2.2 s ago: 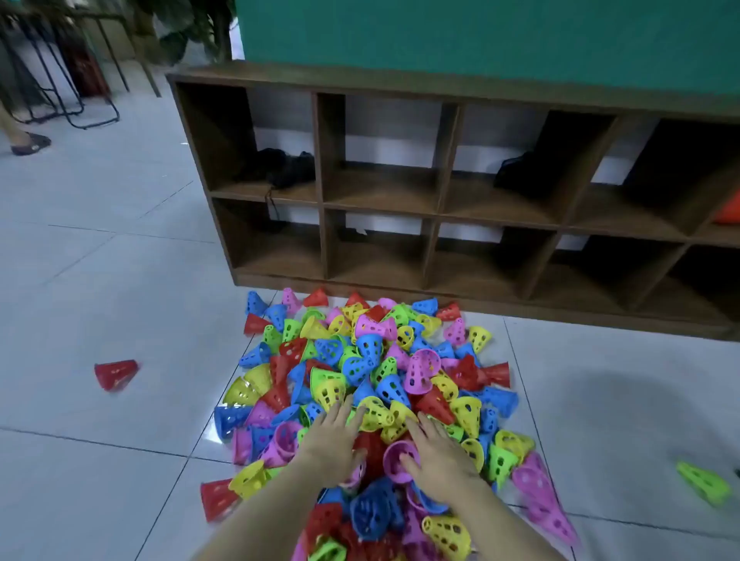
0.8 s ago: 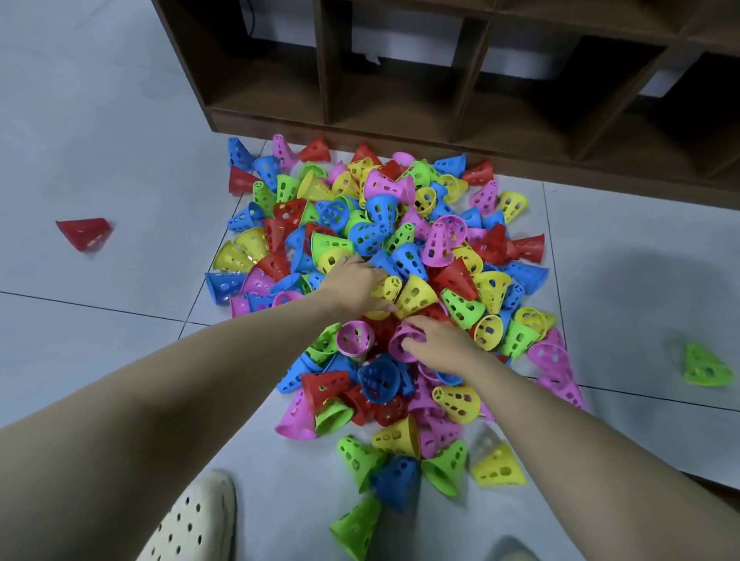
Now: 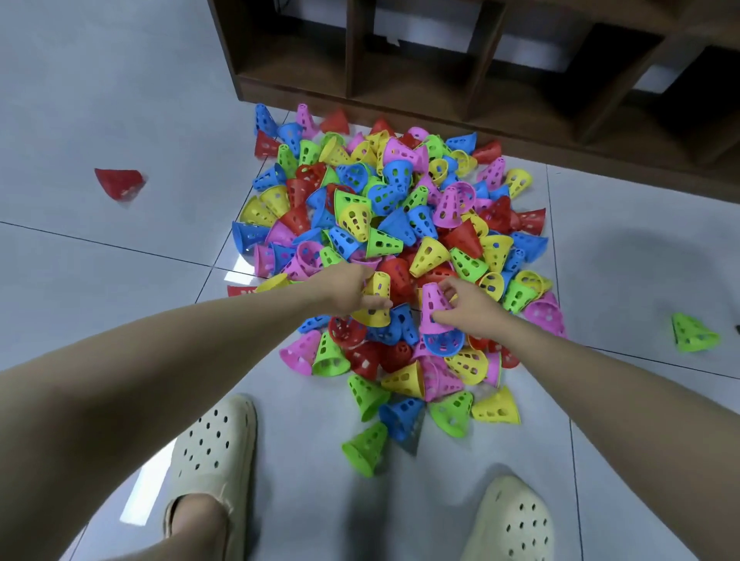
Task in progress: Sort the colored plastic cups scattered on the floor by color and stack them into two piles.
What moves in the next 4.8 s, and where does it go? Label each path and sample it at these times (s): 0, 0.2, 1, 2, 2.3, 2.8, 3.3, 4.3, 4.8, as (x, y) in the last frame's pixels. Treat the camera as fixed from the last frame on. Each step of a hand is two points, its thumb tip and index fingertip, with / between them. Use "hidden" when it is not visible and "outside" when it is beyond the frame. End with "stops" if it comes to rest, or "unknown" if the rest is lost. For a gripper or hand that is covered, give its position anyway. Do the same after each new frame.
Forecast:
yellow perforated cup: (375, 300) (384, 320) (342, 417) (334, 428) (334, 428) (334, 428) hidden hidden hidden
pink perforated cup: (435, 309) (440, 308) (428, 429) (435, 422) (435, 422) (435, 422) hidden hidden hidden
green perforated cup: (368, 396) (368, 396) (368, 396) (373, 402) (366, 412) (330, 397) (330, 426) stops
green perforated cup: (365, 448) (365, 448) (365, 448) (370, 465) (364, 467) (365, 475) (417, 427) (441, 427) (437, 428)
left hand: (391, 302)/(358, 287) (398, 321)/(375, 300) (337, 421)/(349, 384) (360, 416)/(383, 379) (360, 427)/(373, 387) (330, 414)/(337, 379) (325, 436)/(337, 404) (359, 352)/(324, 359) (342, 383)/(321, 370)
right hand: (432, 315)/(438, 292) (434, 316)/(447, 292) (434, 445)/(437, 420) (401, 477)/(373, 448) (391, 460)/(374, 449) (396, 454)/(382, 450) (422, 448)/(414, 408) (437, 441)/(446, 411) (473, 414)/(479, 387)

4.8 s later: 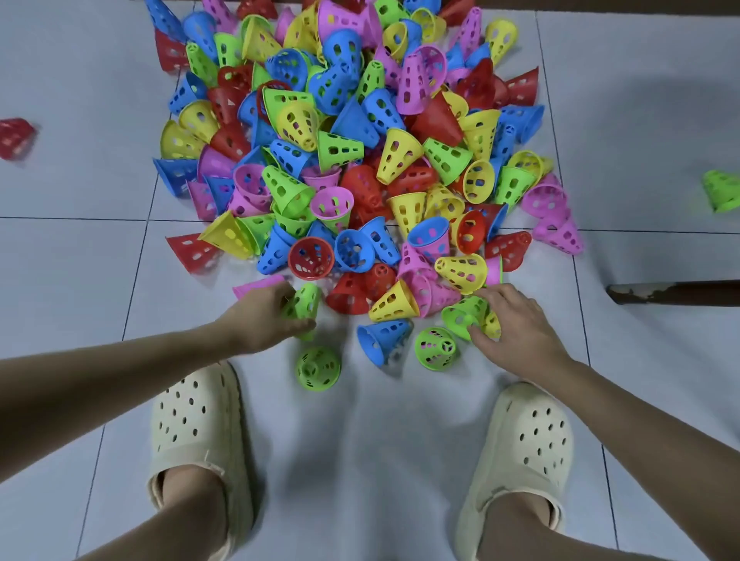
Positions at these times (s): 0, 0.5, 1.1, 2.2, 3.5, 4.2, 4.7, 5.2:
green perforated cup: (304, 308) (313, 371) (334, 343) (334, 343) hidden hidden hidden hidden
green perforated cup: (465, 316) (459, 321) (456, 316) (430, 356) (418, 355) (418, 355) (418, 355) hidden
red perforated cup: (347, 295) (347, 295) (347, 295) (352, 282) (322, 339) (330, 332) (331, 338) (331, 338)
red perforated cup: (379, 281) (379, 281) (379, 281) (379, 281) (385, 287) (397, 261) (448, 360) (430, 354)
blue perforated cup: (354, 250) (354, 250) (354, 250) (354, 250) (354, 250) (354, 250) (345, 276) (351, 287)
left hand: (316, 323)/(291, 313) (319, 389)/(318, 351) (310, 332)/(330, 312) (348, 305)/(347, 264) (327, 361)/(330, 324) (308, 333)/(341, 306) (351, 288)/(357, 256) (352, 297)/(357, 282)
right hand: (472, 328)/(476, 297) (481, 340)/(462, 311) (447, 296)/(445, 292) (424, 368)/(440, 350) (391, 286)/(400, 270) (400, 259)/(408, 244) (448, 371)/(453, 346) (428, 371)/(426, 342)

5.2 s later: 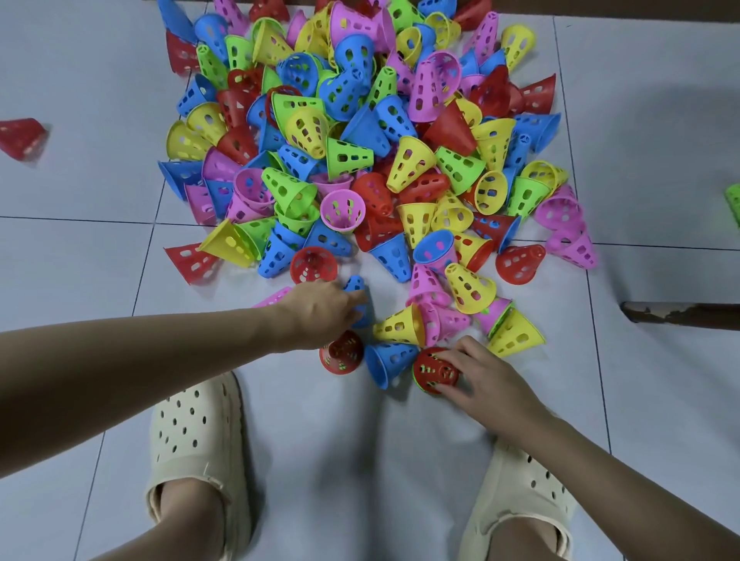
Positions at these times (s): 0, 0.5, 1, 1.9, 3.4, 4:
blue perforated cup: (357, 301) (336, 318) (315, 318) (324, 336) (324, 336) hidden
red perforated cup: (313, 267) (313, 267) (313, 267) (308, 262) (311, 349) (327, 355)
yellow perforated cup: (400, 326) (400, 326) (400, 326) (394, 322) (452, 353) (434, 378)
blue perforated cup: (388, 362) (388, 362) (388, 362) (388, 362) (388, 362) (390, 333)
left hand: (358, 309)/(363, 293) (330, 332)/(327, 312) (326, 333)/(325, 300) (316, 266)/(300, 266) (327, 354)/(314, 329) (381, 343)/(391, 299)
right hand: (434, 388)/(433, 357) (430, 381)/(437, 353) (427, 381)/(434, 351) (394, 336)/(393, 303) (447, 364)/(459, 331) (434, 395)/(436, 361)

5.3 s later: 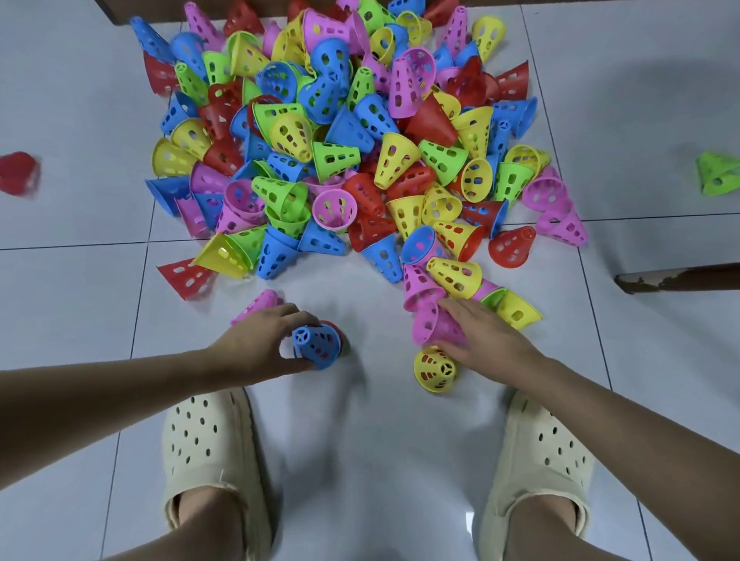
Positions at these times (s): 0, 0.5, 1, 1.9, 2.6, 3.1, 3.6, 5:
blue perforated cup: (316, 344) (345, 335) (370, 337) (370, 337) hidden hidden hidden hidden
pink perforated cup: (437, 325) (462, 345) (446, 373) (445, 318) (445, 318) (445, 318) hidden hidden
blue perforated cup: (384, 257) (384, 257) (384, 257) (370, 272) (377, 325) (370, 329) stops
yellow perforated cup: (456, 276) (456, 276) (456, 276) (442, 276) (462, 269) (461, 322) (447, 337) (446, 338)
pink perforated cup: (420, 288) (420, 288) (420, 288) (420, 288) (420, 288) (420, 288) (420, 288) (394, 290)
pink perforated cup: (486, 293) (486, 293) (486, 293) (486, 293) (486, 293) (486, 293) (486, 293) (478, 274)
left hand: (315, 365)/(320, 325) (340, 350)/(346, 316) (344, 330)/(364, 307) (356, 262)/(375, 250) (381, 342)/(386, 303) (367, 347)/(378, 309) (379, 278)/(373, 279) (394, 308)/(371, 290)
right hand: (437, 342)/(436, 299) (458, 370)/(458, 327) (438, 393)/(438, 362) (445, 287)/(449, 258) (452, 284)/(461, 253) (455, 336)/(465, 303) (449, 353)/(457, 329) (464, 284)/(474, 261)

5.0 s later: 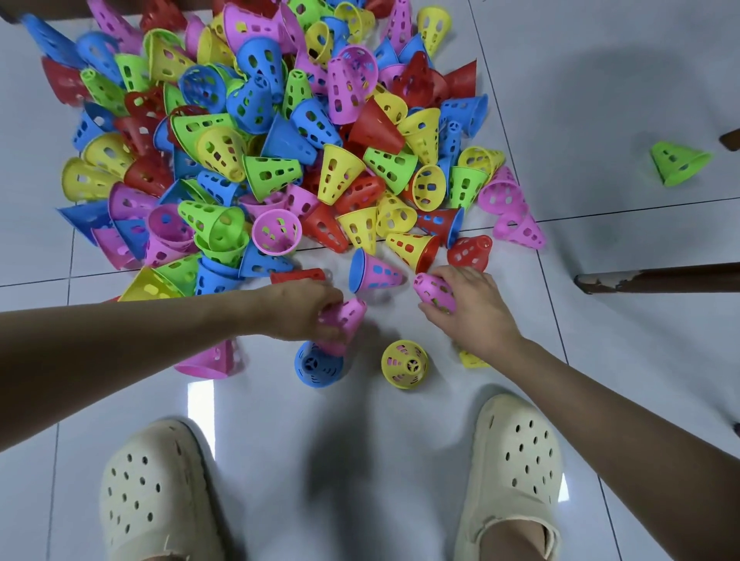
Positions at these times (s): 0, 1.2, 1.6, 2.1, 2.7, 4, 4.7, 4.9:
pink perforated cup: (341, 324) (314, 366) (314, 366) (314, 366) hidden hidden hidden hidden
pink perforated cup: (435, 291) (400, 369) (394, 365) (386, 359) (369, 353) (369, 353) hidden hidden
pink perforated cup: (208, 361) hidden (199, 355) (262, 346) (306, 342) (304, 330) hidden hidden
pink perforated cup: (380, 273) (380, 273) (380, 273) (380, 273) (376, 271) (393, 327) (376, 355) (376, 355)
blue perforated cup: (357, 271) (357, 271) (357, 271) (357, 271) (355, 270) (353, 309) stops
pink perforated cup: (276, 231) (276, 231) (276, 231) (276, 231) (276, 231) (283, 244) (312, 326) (314, 319)
left hand: (348, 336)/(322, 318) (252, 361)/(254, 333) (222, 343)/(188, 357) (286, 355)/(279, 311) (310, 358)/(316, 321) (298, 283)/(268, 221) (321, 359)/(311, 310) (331, 350)/(318, 300)
right hand: (421, 302)/(430, 277) (399, 384)/(402, 357) (397, 380)/(399, 356) (385, 374)/(393, 352) (364, 290)/(364, 239) (378, 349)/(397, 323) (370, 374)/(374, 338) (371, 371)/(372, 335)

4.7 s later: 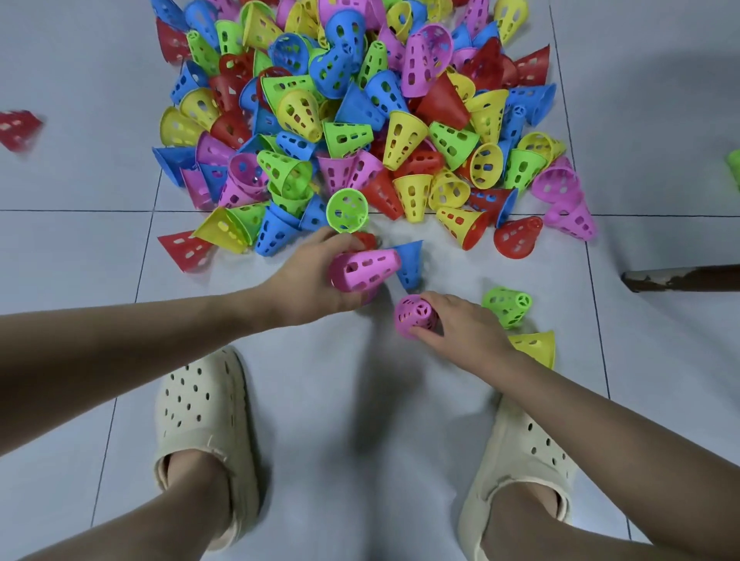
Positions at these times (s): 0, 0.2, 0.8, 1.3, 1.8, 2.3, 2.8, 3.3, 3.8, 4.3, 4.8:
blue perforated cup: (408, 264) (408, 264) (408, 264) (388, 251) (417, 234) (431, 293) (425, 309) (426, 307) (426, 307) (426, 307) hidden
red perforated cup: (365, 241) (365, 241) (365, 241) (340, 257) (318, 273) (324, 231) (357, 274) (363, 274) (399, 255) stops
red perforated cup: (518, 236) (518, 236) (518, 236) (518, 236) (518, 236) (518, 236) (518, 236) (518, 236) (518, 234) (478, 261) (431, 301)
left hand: (370, 299)/(366, 254) (381, 290)/(373, 246) (356, 293)/(362, 256) (353, 252)/(331, 246) (329, 280)/(315, 265) (339, 241)/(338, 207) (356, 287)/(364, 255) (353, 287)/(363, 264) (386, 268)/(400, 242) (363, 208)/(398, 191) (374, 205)/(386, 198)
right hand: (409, 327)/(416, 298) (409, 325)/(414, 294) (438, 313)/(440, 275) (384, 277)/(403, 264) (424, 239)/(426, 235) (437, 305)/(441, 280) (423, 318)/(427, 296) (433, 307)/(448, 269) (511, 234)/(532, 222) (484, 256)/(494, 248) (426, 311)/(433, 286)

